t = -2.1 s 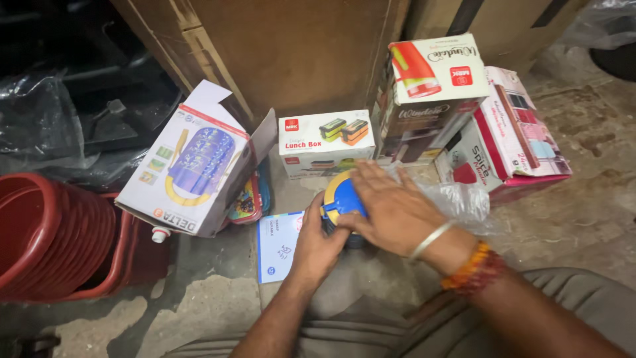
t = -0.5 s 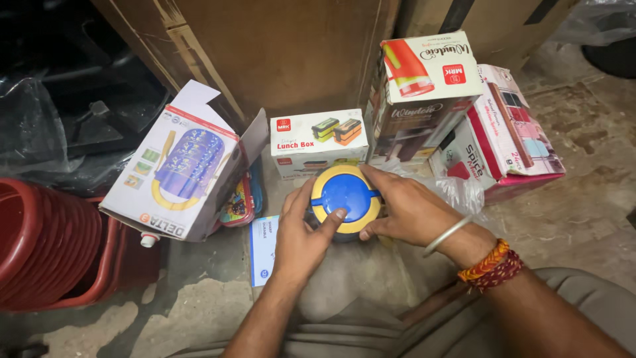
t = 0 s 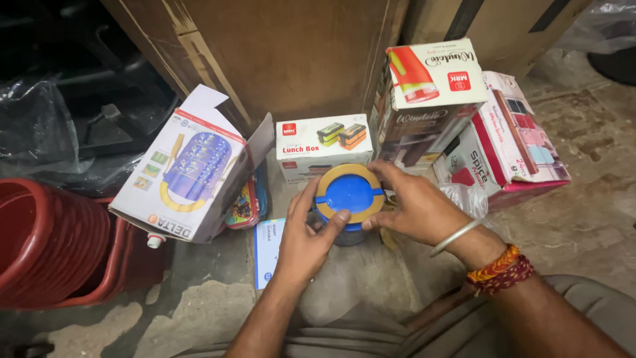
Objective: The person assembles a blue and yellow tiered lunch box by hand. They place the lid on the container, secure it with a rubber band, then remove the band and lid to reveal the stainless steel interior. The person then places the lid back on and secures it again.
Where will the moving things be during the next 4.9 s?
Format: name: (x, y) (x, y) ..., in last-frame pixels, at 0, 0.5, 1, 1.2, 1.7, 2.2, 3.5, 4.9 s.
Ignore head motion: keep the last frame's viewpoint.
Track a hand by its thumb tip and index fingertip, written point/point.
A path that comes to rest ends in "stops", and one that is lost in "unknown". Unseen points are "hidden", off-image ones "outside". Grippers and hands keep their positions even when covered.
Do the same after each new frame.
left hand: (345, 215)/(319, 179) (328, 209)/(317, 191) (335, 206)/(321, 190) (326, 200)/(312, 187) (323, 200)/(322, 191) (325, 204)/(328, 195) (330, 211)/(315, 178) (322, 208)/(304, 205)
right hand: (366, 228)/(369, 168) (363, 191)/(372, 171) (369, 183)/(378, 173) (369, 184)/(376, 170) (367, 184)/(378, 178) (366, 199)/(351, 183) (353, 206)/(355, 180) (370, 185)/(378, 174)

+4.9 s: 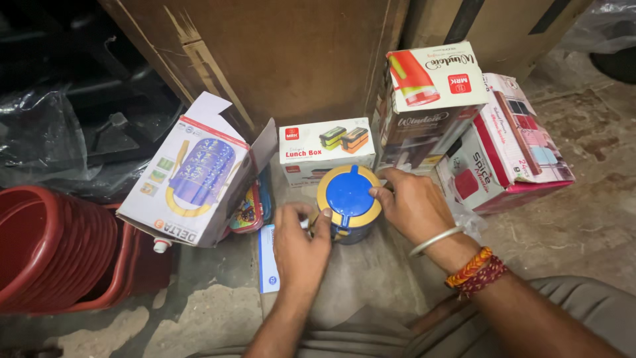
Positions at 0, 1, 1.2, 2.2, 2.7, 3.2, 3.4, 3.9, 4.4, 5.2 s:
left hand: (326, 213)/(308, 211) (322, 206)/(316, 191) (322, 204)/(317, 187) (322, 207)/(317, 192) (322, 204)/(314, 189) (335, 211)/(317, 183) (333, 209)/(315, 184) (331, 210)/(318, 185) (329, 210)/(318, 188) (293, 197)/(319, 197)
right hand: (373, 190)/(381, 179) (355, 233)/(359, 181) (338, 230)/(345, 175) (371, 272)/(362, 207) (353, 250)/(326, 200) (353, 254)/(353, 168) (358, 249)/(349, 175) (353, 246)/(332, 179) (337, 250)/(360, 167) (375, 205)/(369, 154)

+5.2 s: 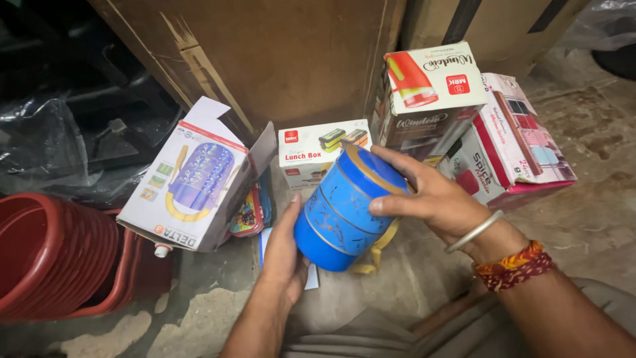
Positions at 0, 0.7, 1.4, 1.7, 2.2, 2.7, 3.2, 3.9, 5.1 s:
blue tiered lunch box with yellow handles and strap: (349, 210) (345, 214) (362, 234) (336, 217) (339, 218) (330, 206) (317, 216) (313, 216) (332, 225)
left hand: (294, 200)/(321, 199) (312, 207)/(338, 200) (342, 221)/(342, 201) (317, 206)/(320, 190) (323, 208)/(322, 188) (266, 191)/(306, 179) (273, 195)/(311, 188) (276, 200)/(317, 196) (303, 201)/(317, 192)
right hand: (376, 206)/(370, 156) (372, 170)/(355, 171) (352, 179)/(364, 140) (324, 229)/(341, 173) (325, 207)/(351, 147) (324, 234)/(352, 162) (326, 233)/(340, 177) (304, 278)/(324, 207) (319, 233)/(367, 167)

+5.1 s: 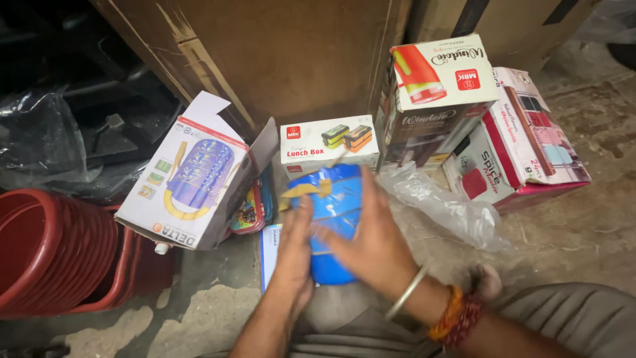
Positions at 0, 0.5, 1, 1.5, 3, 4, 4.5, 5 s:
blue tiered lunch box with yellow handles and strap: (331, 224) (342, 229) (343, 226) (326, 203) (317, 211) (345, 225) (321, 208) (346, 205)
left hand: (301, 200)/(317, 190) (285, 187)/(296, 183) (275, 189)/(298, 186) (267, 196)/(321, 184) (285, 190)/(318, 185) (321, 205)/(326, 190) (290, 195)/(306, 185) (314, 196)/(308, 188)
right hand: (318, 233)/(369, 165) (338, 232)/(338, 178) (357, 212)/(336, 184) (352, 186)/(340, 160) (303, 252)/(334, 179) (328, 198)/(347, 138) (294, 273)/(307, 203) (330, 219)/(379, 152)

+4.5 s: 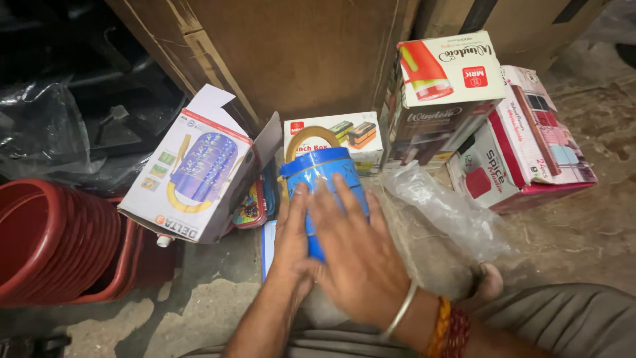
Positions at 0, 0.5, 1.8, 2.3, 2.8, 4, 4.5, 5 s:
blue tiered lunch box with yellow handles and strap: (328, 204) (353, 202) (362, 199) (332, 207) (341, 209) (333, 201) (339, 198) (348, 208)
left hand: (297, 189)/(312, 180) (321, 191)/(315, 184) (326, 193)/(327, 197) (312, 193)/(319, 183) (306, 192)/(334, 191) (286, 182)/(331, 183) (287, 194)/(319, 180) (307, 195)/(343, 190)
right hand: (299, 267)/(314, 198) (336, 215)/(388, 150) (357, 204)/(370, 149) (359, 186)/(359, 165) (366, 170)/(367, 154) (363, 177)/(354, 163) (285, 284)/(291, 213) (400, 151)/(383, 135)

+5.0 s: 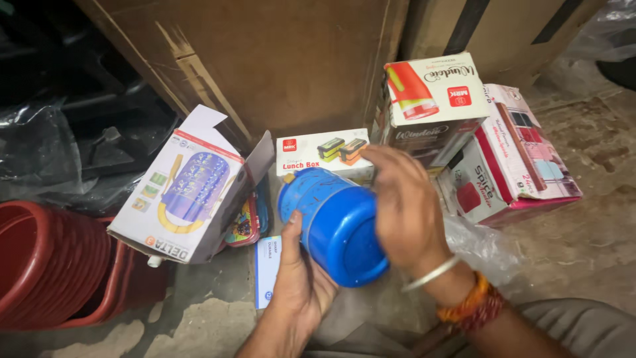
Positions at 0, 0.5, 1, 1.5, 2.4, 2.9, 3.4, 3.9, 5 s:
blue tiered lunch box with yellow handles and strap: (334, 225) (319, 219) (349, 214) (347, 221) (341, 231) stops
left hand: (294, 212)/(331, 207) (327, 220)/(284, 206) (363, 265)/(300, 185) (360, 271)/(313, 193) (329, 219)/(324, 197) (327, 228)/(331, 199) (325, 225)/(327, 195) (331, 225)/(323, 195) (312, 217)/(313, 200)
right hand: (380, 169)/(366, 153) (324, 238)/(333, 191) (357, 199)/(353, 186) (361, 200)/(364, 189) (353, 224)/(354, 203) (339, 224)/(344, 185) (340, 214)/(341, 189) (368, 182)/(360, 182) (351, 206)/(350, 186)

